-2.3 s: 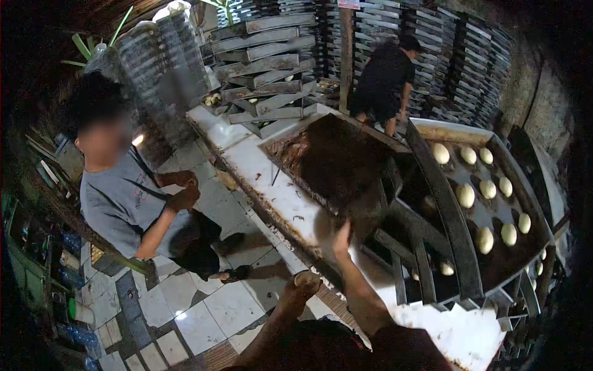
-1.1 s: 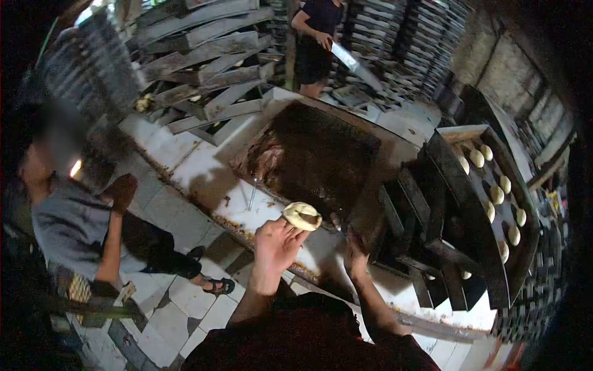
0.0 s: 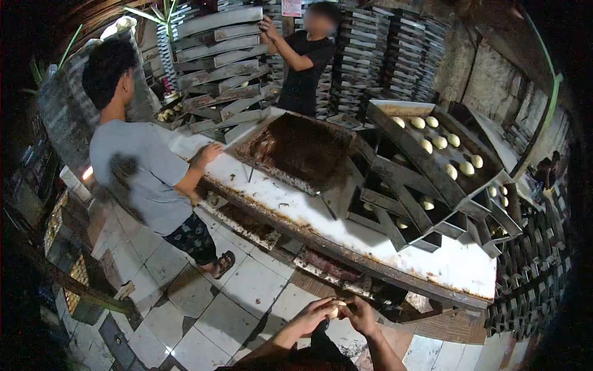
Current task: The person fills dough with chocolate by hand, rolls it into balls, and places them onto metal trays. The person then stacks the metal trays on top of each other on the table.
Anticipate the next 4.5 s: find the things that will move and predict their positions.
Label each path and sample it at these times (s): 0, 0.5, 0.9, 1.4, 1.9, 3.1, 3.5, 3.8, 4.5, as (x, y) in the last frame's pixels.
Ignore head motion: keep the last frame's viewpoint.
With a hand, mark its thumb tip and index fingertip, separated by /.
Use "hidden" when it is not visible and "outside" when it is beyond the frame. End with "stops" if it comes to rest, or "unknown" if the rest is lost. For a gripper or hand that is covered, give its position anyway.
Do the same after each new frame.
pale dough ball: (335, 309) (371, 330) (405, 326) (450, 311) (465, 283) (504, 257) (512, 217) (526, 167) (500, 175)
left hand: (335, 303)/(339, 296) (369, 322)/(371, 321) (403, 317)/(403, 316) (450, 310)/(453, 301) (470, 281)/(470, 280) (504, 251)/(504, 248) (507, 213)/(510, 217) (503, 223)/(499, 226) (480, 190)/(468, 192)
right hand: (342, 306)/(343, 302) (376, 334)/(376, 332) (410, 329)/(413, 326) (454, 309)/(453, 311) (469, 285)/(469, 286) (510, 259)/(510, 255) (508, 226)/(515, 216) (523, 171)/(525, 166) (524, 207)/(525, 207)

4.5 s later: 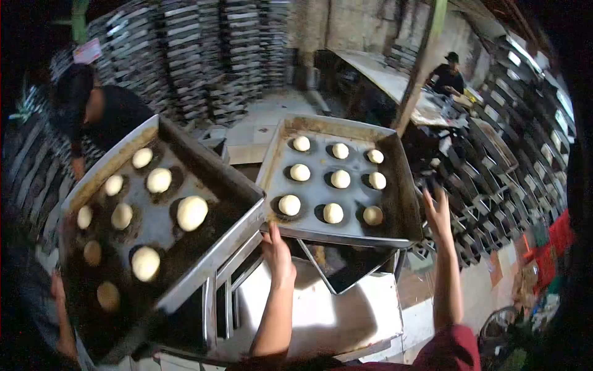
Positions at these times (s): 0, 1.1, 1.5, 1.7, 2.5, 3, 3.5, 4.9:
pale dough ball: (340, 150) (460, 95) hidden hidden hidden hidden hidden hidden
metal tray with rows of dough balls: (338, 181) (387, 106) (91, 213) (87, 225) (107, 197) stops
metal tray with round stains: (386, 265) (386, 265) (386, 265) (386, 265) (386, 265) (386, 265) (386, 265) (480, 300)
left hand: (272, 224)/(264, 223) (127, 238)/(127, 189) unknown
right hand: (418, 193)/(424, 186) (535, 190)/(519, 176) unknown

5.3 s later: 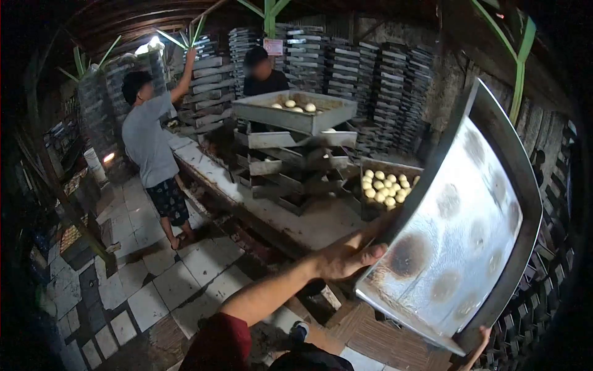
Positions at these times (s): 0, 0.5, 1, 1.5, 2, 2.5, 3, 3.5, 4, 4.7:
metal spoon: hidden hidden hidden hidden hidden hidden (231, 169) (224, 152) (215, 148) (233, 177)
metal tray with round stains: (454, 232) (322, 75) (297, 101) (305, 100) stops
pale dough ball: hidden hidden hidden hidden (361, 180) (212, 234) (198, 212) (213, 168) (208, 157) (205, 158)
left hand: (379, 249)/(390, 202) (248, 70)/(259, 59) (246, 86)/(253, 79) (242, 102)/(246, 97) (300, 203)/(312, 207) (212, 258)/(215, 258) (201, 209)/(200, 210) (209, 172)/(211, 168) (203, 155)/(209, 157) (202, 157)/(208, 156)
right hand: (479, 330)/(478, 322) (447, 84)/(435, 79) (366, 86)/(362, 91) (376, 149)/(379, 154) (354, 190)/(360, 182) (202, 225)/(206, 221) (224, 170)/(228, 169) (220, 154)/(226, 152) (216, 145)/(219, 145) (219, 164)/(220, 165)

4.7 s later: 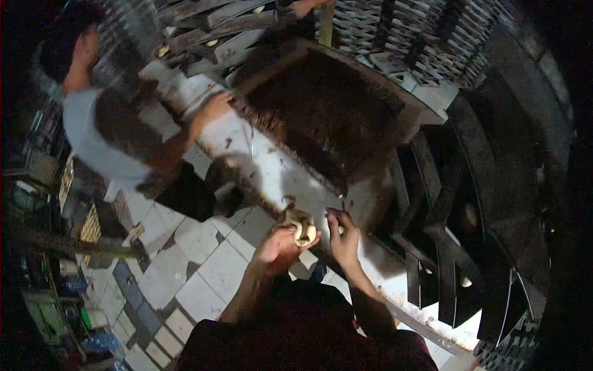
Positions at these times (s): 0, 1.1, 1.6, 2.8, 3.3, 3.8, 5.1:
pale dough ball: (302, 229) outside outside hidden hidden hidden hidden
pale dough ball: hidden hidden hidden hidden hidden (544, 270) (286, 351)
left hand: (294, 230)/(307, 215) outside outside (423, 320)/(418, 329) (448, 301)/(439, 294) (447, 351)/(445, 341) (292, 355)/(283, 341)
right hand: (334, 218)/(330, 212) outside outside unknown

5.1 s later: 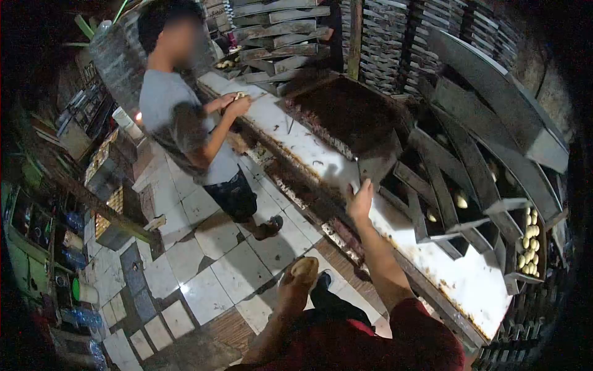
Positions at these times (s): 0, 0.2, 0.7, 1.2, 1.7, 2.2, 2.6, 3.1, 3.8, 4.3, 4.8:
metal spoon: (358, 171) (359, 164) (347, 126) (330, 128) (357, 160) (350, 173) stops
pale dough ball: (304, 270) (317, 226) (319, 155) (317, 120) (317, 133) (302, 197) (288, 225) (331, 263) (406, 364) (394, 318) (412, 329)
left hand: (310, 273)/(302, 260) (320, 226)/(316, 219) (314, 151)/(318, 153) (317, 120)/(319, 118) (308, 135)/(315, 132) (303, 198)/(298, 179) (289, 225)/(285, 204) (333, 267)/(330, 239) (404, 361)/(418, 333) (387, 320)/(401, 311) (408, 330)/(420, 323)
right hand: (351, 185)/(361, 183) (352, 165)/(352, 167) (347, 131)/(347, 129) (328, 138)/(331, 133) (352, 174)/(356, 162) (329, 172)/(323, 176) (335, 246)/(346, 240) (354, 339)/(359, 334) (420, 366)/(420, 363) (399, 327)/(405, 323) (414, 338)/(422, 334)

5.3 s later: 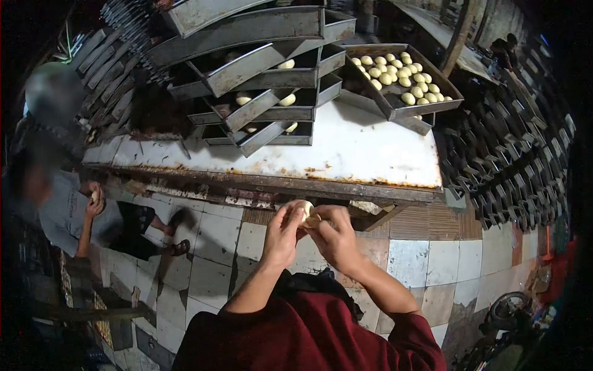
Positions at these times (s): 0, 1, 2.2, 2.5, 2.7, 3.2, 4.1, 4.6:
pale dough ball: (308, 214) (221, 177) (327, 145) (339, 149) (344, 76) outside hidden hidden
left hand: (298, 210)/(301, 201) (215, 180)/(222, 169) (327, 140)/(328, 133) (325, 166)/(337, 177) (205, 104)/(220, 87) (220, 84)/(223, 72) (204, 94)/(197, 86) (301, 154)/(299, 141)
right hand: (310, 230)/(314, 220) (226, 188)/(222, 181) (338, 146)/(340, 134) (336, 149)/(338, 143) (337, 81)/(342, 66) outside (406, 40)/(410, 40) (383, 107)/(385, 98)

